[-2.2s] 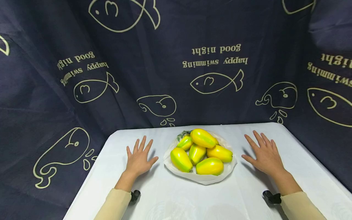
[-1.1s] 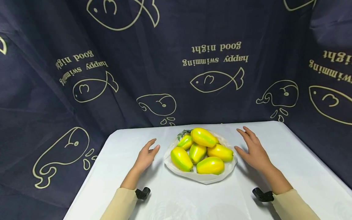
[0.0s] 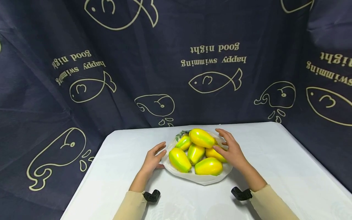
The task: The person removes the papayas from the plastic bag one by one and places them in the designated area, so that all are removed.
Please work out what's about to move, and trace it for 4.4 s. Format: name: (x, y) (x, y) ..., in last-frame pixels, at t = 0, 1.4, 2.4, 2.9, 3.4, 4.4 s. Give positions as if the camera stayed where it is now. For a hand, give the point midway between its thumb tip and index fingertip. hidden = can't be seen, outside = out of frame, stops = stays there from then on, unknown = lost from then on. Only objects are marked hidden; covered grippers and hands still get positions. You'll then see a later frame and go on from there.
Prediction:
yellow-green papaya: (202, 138) (202, 137) (225, 130) (235, 132) (243, 135) (244, 138)
right hand: (215, 139) (206, 138) (231, 132) (241, 134) (248, 137) (250, 141)

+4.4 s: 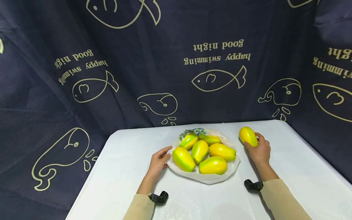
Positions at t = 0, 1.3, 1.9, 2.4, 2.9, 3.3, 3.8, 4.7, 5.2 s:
yellow-green papaya: (222, 152) (222, 152) (222, 152) (222, 152) (222, 151) (222, 151) (223, 150) (239, 136) (254, 133)
right hand: (254, 140) (244, 133) (226, 143) (224, 149) (225, 152) (225, 152) (226, 149) (244, 137) (260, 132)

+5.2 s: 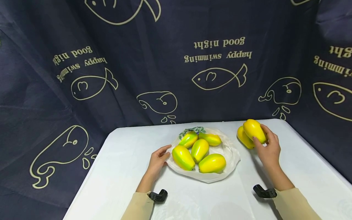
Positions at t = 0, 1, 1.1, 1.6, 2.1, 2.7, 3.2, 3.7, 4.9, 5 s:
yellow-green papaya: (255, 131) (264, 137) (264, 138) (263, 138) (265, 138) stops
right hand: (260, 131) (270, 136) (270, 137) (269, 138) (269, 138) (268, 137) (252, 134) (229, 142) (213, 163) (212, 163)

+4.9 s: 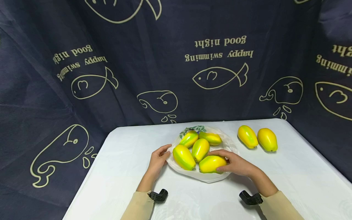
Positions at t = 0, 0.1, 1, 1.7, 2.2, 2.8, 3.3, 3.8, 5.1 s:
yellow-green papaya: (213, 164) (213, 165) (216, 161) (230, 144) (244, 137) (258, 133) (272, 132) (287, 134) (285, 142)
right hand: (213, 162) (213, 163) (217, 159) (233, 142) (247, 136) (262, 131) (278, 129) (293, 132) (293, 143)

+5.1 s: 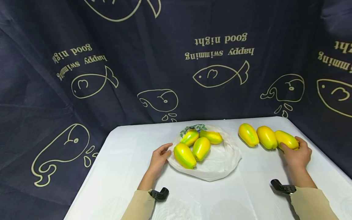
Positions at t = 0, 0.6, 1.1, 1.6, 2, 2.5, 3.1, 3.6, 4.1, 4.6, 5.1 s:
right hand: (294, 142) (295, 142) (296, 141) (287, 135) (267, 132) (242, 136) (213, 142) (198, 146) (188, 151) (185, 155) (184, 157)

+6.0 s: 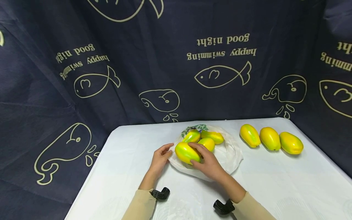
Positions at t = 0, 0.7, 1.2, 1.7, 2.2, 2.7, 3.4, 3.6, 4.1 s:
yellow-green papaya: (188, 153) (195, 153) (208, 152) (222, 150) (237, 147) (253, 148) (269, 152) stops
right hand: (190, 153) (202, 149) (218, 148) (232, 146) (248, 143) (264, 145) (280, 149) (282, 150) (284, 150)

